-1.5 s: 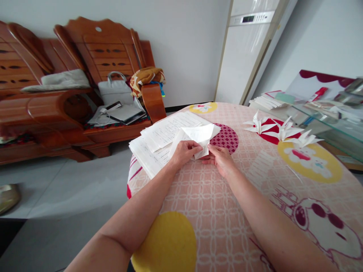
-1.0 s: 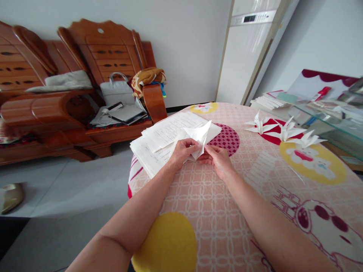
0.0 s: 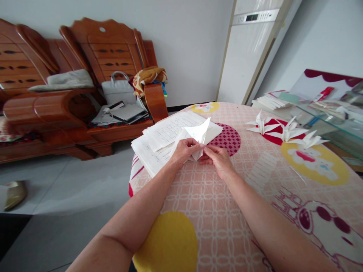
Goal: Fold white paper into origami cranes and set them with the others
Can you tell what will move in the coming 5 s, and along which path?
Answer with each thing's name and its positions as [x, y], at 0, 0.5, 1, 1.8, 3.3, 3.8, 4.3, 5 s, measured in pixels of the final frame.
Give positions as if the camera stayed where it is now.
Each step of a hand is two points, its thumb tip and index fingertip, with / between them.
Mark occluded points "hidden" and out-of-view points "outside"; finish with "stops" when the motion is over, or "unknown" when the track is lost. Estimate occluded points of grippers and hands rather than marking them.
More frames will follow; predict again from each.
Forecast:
right hand: [203, 147]/[200, 149] [201, 148]/[198, 148] [201, 149]/[198, 148] [200, 150]/[198, 149] [201, 151]/[199, 150] [203, 148]/[200, 150] [205, 150]/[208, 139] [204, 151]/[205, 154]

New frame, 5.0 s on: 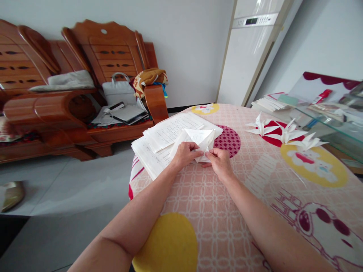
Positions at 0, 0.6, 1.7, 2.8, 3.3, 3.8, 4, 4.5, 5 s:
creased square sheet of white paper: [201, 139] [202, 135] [198, 129] [231, 162] [236, 173] [239, 177] [236, 177] [229, 173] [229, 173]
left hand: [202, 152]/[199, 154] [206, 157]/[209, 149] [200, 142]/[199, 136] [227, 179]/[233, 182] [236, 181]/[222, 187] [230, 177]/[213, 177] [225, 175]/[211, 176] [214, 168]/[210, 171] [214, 166]/[209, 169]
right hand: [204, 153]/[205, 156] [209, 150]/[208, 152] [220, 166]/[218, 159] [262, 164]/[258, 158] [254, 170]/[250, 179] [252, 186]/[266, 193] [252, 183]/[264, 191] [249, 176]/[244, 168] [249, 174]/[243, 169]

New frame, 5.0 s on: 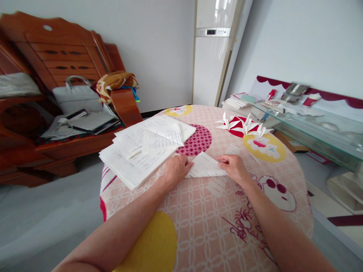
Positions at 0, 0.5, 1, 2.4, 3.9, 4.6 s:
left hand: [190, 162]/[186, 166] [190, 162]/[186, 165] [190, 162]/[185, 165] [202, 172]/[208, 166] stops
right hand: [220, 164]/[215, 161] [219, 164]/[215, 161] [219, 163]/[215, 162] [222, 166]/[218, 162] [223, 176]/[221, 177] [231, 164]/[231, 165]

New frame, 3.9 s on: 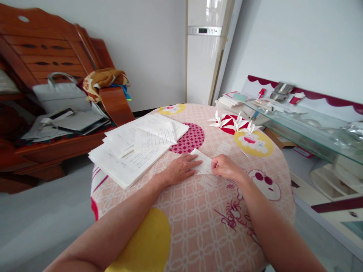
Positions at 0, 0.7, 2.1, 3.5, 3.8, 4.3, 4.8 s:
left hand: [195, 171]/[202, 163] [196, 171]/[202, 163] [170, 173]/[180, 180] [182, 159]/[185, 155] [185, 164]/[187, 150] [187, 158]/[190, 151] [176, 157]/[182, 136]
right hand: [215, 172]/[214, 173] [222, 160]/[222, 161] [208, 169]/[206, 170] [208, 169]/[206, 170] [208, 165]/[208, 164] [210, 159]/[209, 157] [215, 157]/[217, 158]

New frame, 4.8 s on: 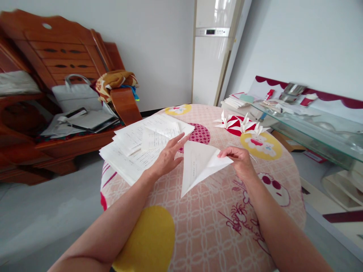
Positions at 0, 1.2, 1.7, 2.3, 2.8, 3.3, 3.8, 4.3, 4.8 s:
left hand: [182, 156]/[188, 136] [185, 163]/[197, 159] [183, 164]/[194, 160] [193, 166]/[186, 171] [189, 157]/[185, 161] [187, 162]/[183, 166] stops
right hand: [221, 158]/[223, 158] [220, 161]/[218, 157] [218, 168]/[210, 167] [218, 169]/[224, 175] [219, 166]/[215, 156] [222, 170]/[214, 165] stops

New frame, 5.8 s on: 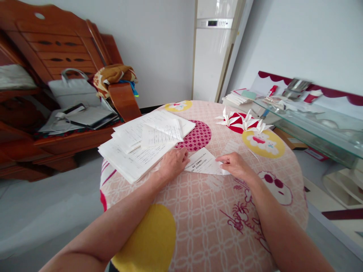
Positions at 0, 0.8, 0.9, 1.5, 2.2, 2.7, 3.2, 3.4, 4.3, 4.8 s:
left hand: [186, 159]/[186, 157] [193, 165]/[205, 164] [193, 166]/[206, 165] [194, 167]/[206, 166] [193, 167]/[206, 166] [192, 167]/[206, 165] [192, 167]/[206, 165] [194, 168]/[206, 168] [192, 174]/[202, 172] [181, 174]/[188, 171]
right hand: [223, 166]/[215, 160] [225, 167]/[217, 160] [225, 168]/[217, 161] [215, 170]/[212, 172] [219, 174]/[218, 175] [232, 176]/[231, 176] [224, 166]/[223, 166] [218, 171]/[217, 171] [217, 168]/[214, 168] [217, 167]/[214, 167]

